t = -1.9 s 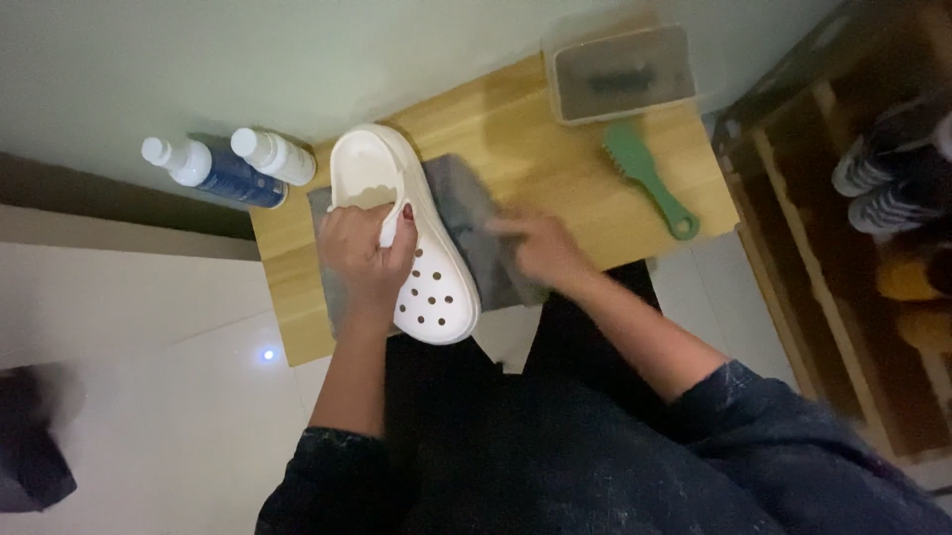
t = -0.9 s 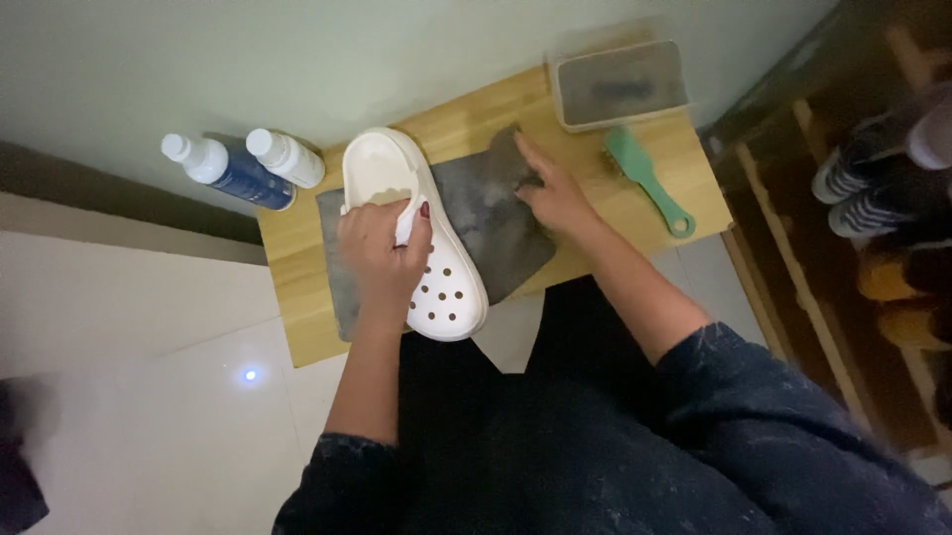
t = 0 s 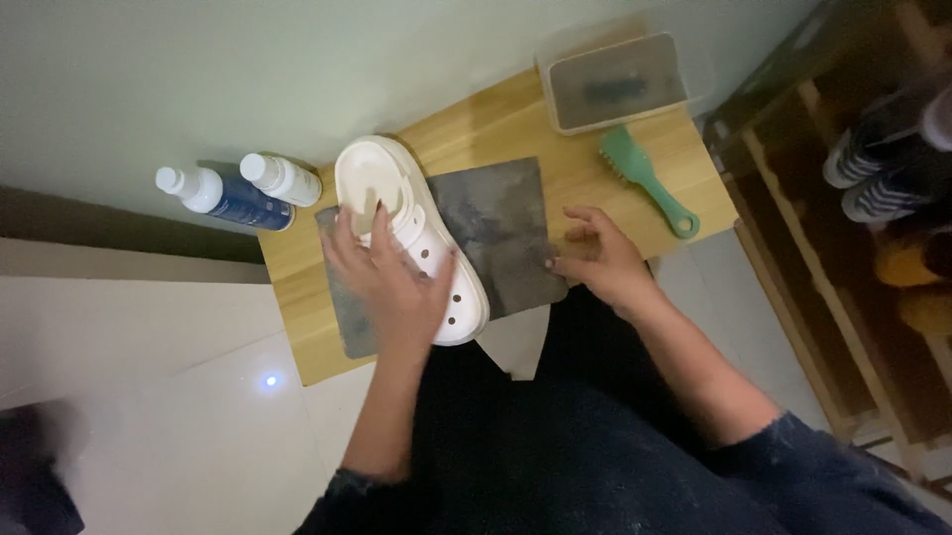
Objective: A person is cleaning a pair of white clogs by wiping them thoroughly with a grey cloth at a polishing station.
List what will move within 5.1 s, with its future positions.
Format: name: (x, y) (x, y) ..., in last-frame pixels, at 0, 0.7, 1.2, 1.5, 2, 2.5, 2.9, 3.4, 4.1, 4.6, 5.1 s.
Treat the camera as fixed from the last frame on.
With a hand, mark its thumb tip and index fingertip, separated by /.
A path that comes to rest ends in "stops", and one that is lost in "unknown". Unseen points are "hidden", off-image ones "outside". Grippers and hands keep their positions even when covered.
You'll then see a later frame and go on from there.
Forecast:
left hand: (454, 240)/(386, 205) (474, 326)/(408, 265) (480, 320)/(401, 270) (476, 315)/(408, 267) (469, 314)/(401, 273) (470, 315)/(397, 280) (481, 342)/(409, 283) (497, 325)/(426, 260) (495, 328)/(420, 260) (494, 338)/(420, 261) (491, 338)/(421, 263)
right hand: (555, 263)/(570, 211) (512, 313)/(531, 268) (491, 291)/(472, 254) (475, 300)/(496, 224) (495, 295)/(480, 237) (488, 293)/(452, 242) (521, 307)/(500, 256) (514, 305)/(510, 240) (525, 291)/(522, 220) (522, 307)/(503, 250) (517, 303)/(505, 267)

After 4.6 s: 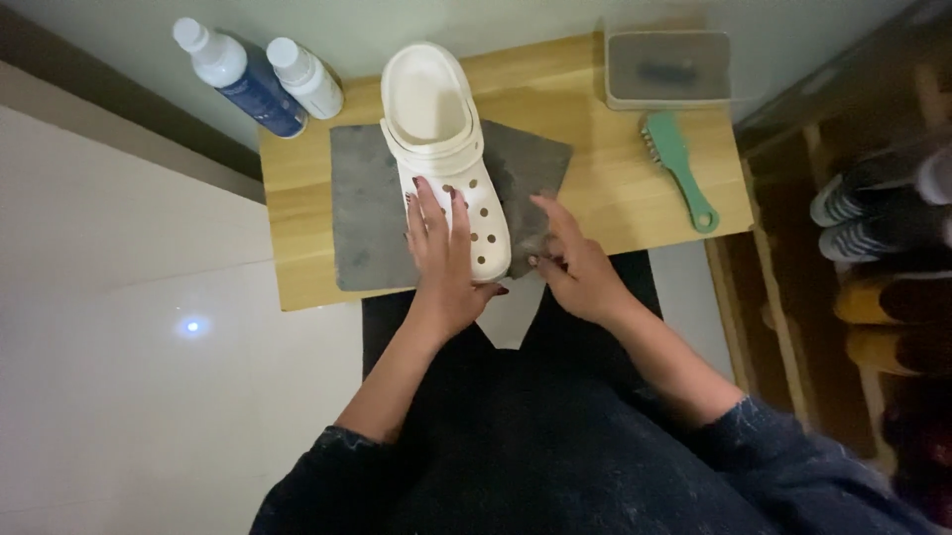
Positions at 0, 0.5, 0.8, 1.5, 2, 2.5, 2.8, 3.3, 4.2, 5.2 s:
white clog: (443, 163) (440, 166) (439, 169) (443, 170) (442, 177) (441, 176) (439, 175) (439, 178) (380, 218) (378, 216)
left hand: (504, 287)/(457, 185) (500, 288)/(457, 187) (494, 291)/(466, 186) (502, 285)/(451, 191) (510, 282)/(455, 203) (502, 283)/(456, 201) (502, 281)/(453, 200) (458, 190)/(423, 124) (392, 178)/(370, 204) (399, 187)/(376, 193)
right hand: (542, 259)/(535, 198) (535, 256)/(530, 217) (530, 254)/(526, 203) (581, 235)/(577, 206) (581, 140)/(586, 140) (581, 109)/(589, 109) (548, 201)/(581, 159) (582, 227)/(601, 206) (572, 241)/(577, 239) (495, 232)/(494, 192)

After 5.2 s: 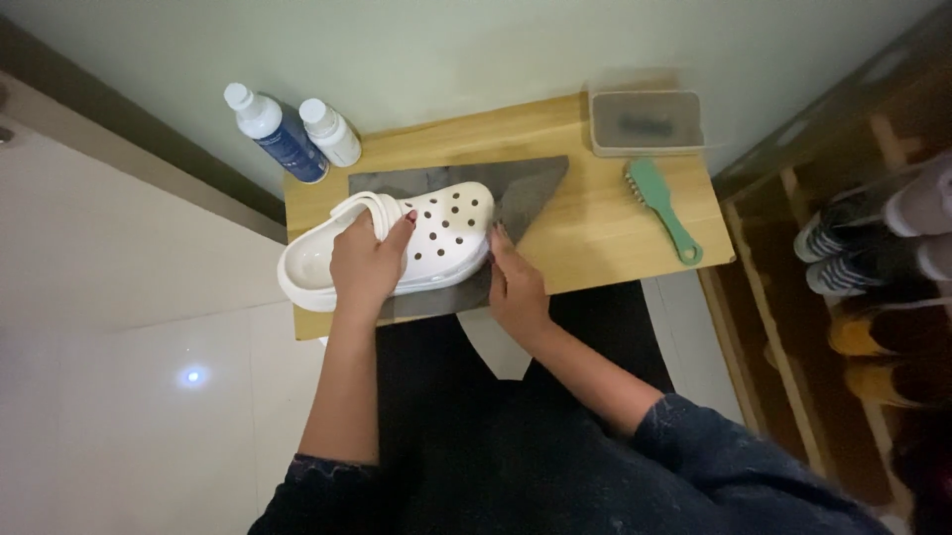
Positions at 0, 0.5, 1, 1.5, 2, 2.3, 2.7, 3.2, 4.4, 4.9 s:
white clog: (390, 244) (386, 239) (409, 237) (413, 242) (383, 242) (367, 239) (371, 246) (397, 236) (406, 241) (403, 242)
grey cloth: (503, 213) (487, 233) (487, 233) (499, 222) (470, 231) (460, 225) (466, 227) (484, 231) (493, 224) (490, 221)
left hand: (409, 217)/(389, 225) (397, 214)/(371, 222) (445, 224)/(425, 198) (424, 246)/(417, 210) (392, 246)/(383, 225) (385, 236)/(373, 211) (386, 247)/(375, 223) (422, 228)/(413, 211) (429, 241)/(417, 211) (427, 238)/(419, 211)
right hand: (495, 261)/(494, 225) (527, 250)/(539, 256) (546, 232)/(555, 225) (487, 231)/(516, 216) (475, 216)/(479, 189) (461, 226)/(477, 220) (489, 217)/(488, 194) (553, 264)/(573, 225) (514, 220)/(510, 190) (505, 217)/(512, 193)

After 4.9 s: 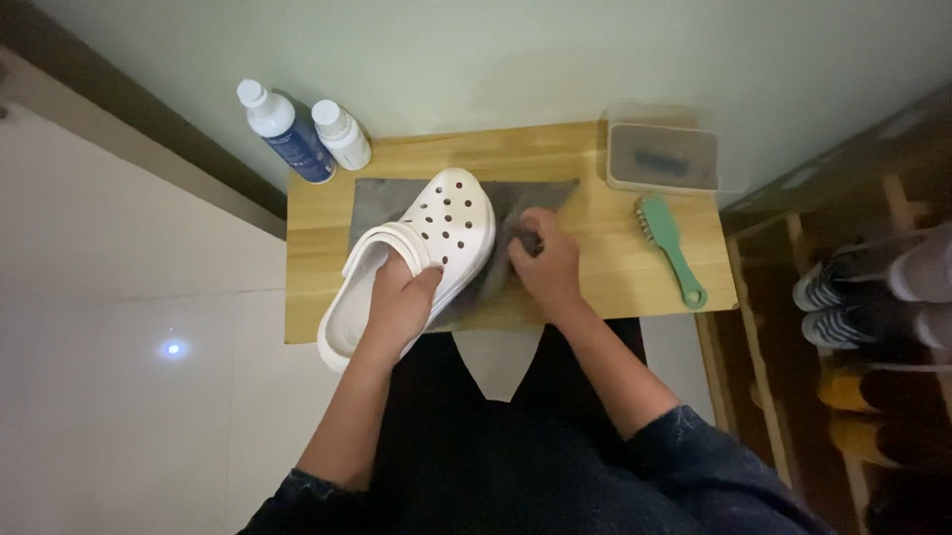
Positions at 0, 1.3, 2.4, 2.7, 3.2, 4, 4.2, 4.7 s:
grey cloth: (498, 245) (498, 235) (493, 243) (494, 233) (497, 238) (484, 260) stops
left hand: (434, 263)/(429, 232) (430, 261)/(429, 234) (451, 262)/(437, 217) (453, 261)/(433, 212) (451, 263)/(443, 217) (455, 268)/(439, 202) (455, 252)/(440, 184) (457, 270)/(443, 210)
right hand: (514, 244)/(524, 220) (499, 235)/(506, 215) (501, 249)/(495, 228) (506, 254)/(493, 240) (510, 249)/(526, 188) (499, 292)/(496, 235) (492, 282)/(510, 206) (508, 277)/(498, 198)

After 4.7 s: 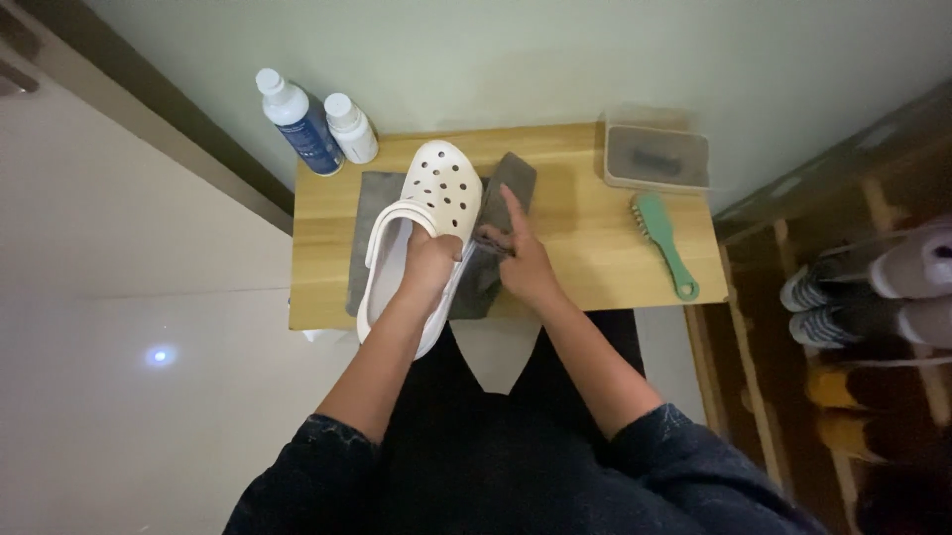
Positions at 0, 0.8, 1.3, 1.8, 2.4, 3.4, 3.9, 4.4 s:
white clog: (421, 242) (427, 237) (445, 242) (439, 242) (431, 247) (437, 244) stops
grey cloth: (480, 247) (494, 245) (504, 246) (498, 247) stops
left hand: (458, 256)/(444, 199) (464, 251)/(446, 201) (487, 246)/(463, 203) (478, 254)/(463, 208) (463, 266)/(456, 229) (478, 259)/(464, 207) (482, 252)/(463, 195) (483, 251)/(467, 201)
right hand: (506, 263)/(498, 186) (584, 266)/(583, 239) (572, 240)/(576, 249) (547, 189)/(560, 178) (489, 198)/(485, 189) (492, 197)/(490, 191) (491, 203)/(491, 195) (507, 199)/(502, 195)

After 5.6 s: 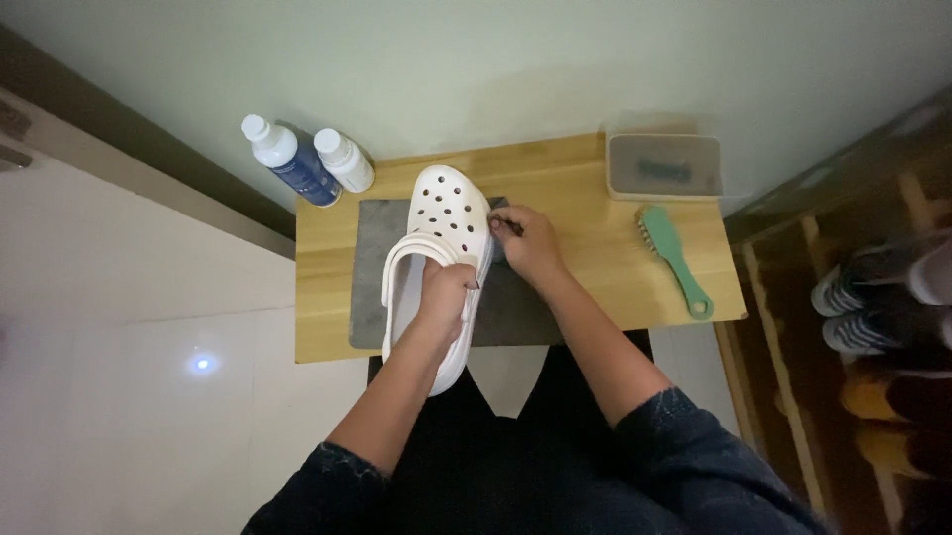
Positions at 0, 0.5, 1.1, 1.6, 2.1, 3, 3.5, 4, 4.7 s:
white clog: (437, 270) (439, 270) (438, 271) (441, 276) (438, 269) (446, 277) (449, 289) (444, 284) (441, 287)
left hand: (480, 286)/(463, 229) (485, 284)/(456, 220) (479, 287)/(461, 230) (483, 280)/(456, 223) (479, 275)/(461, 234) (493, 277)/(467, 234) (424, 292)/(417, 254) (476, 272)/(451, 234) (449, 262)/(443, 220)
right hand: (492, 221)/(485, 215) (535, 209)/(526, 204) (563, 222)/(561, 211) (547, 231)/(570, 179) (500, 243)/(531, 181) (574, 287)/(587, 250) (567, 292)/(570, 279) (504, 290)/(500, 272) (484, 274)/(473, 248)

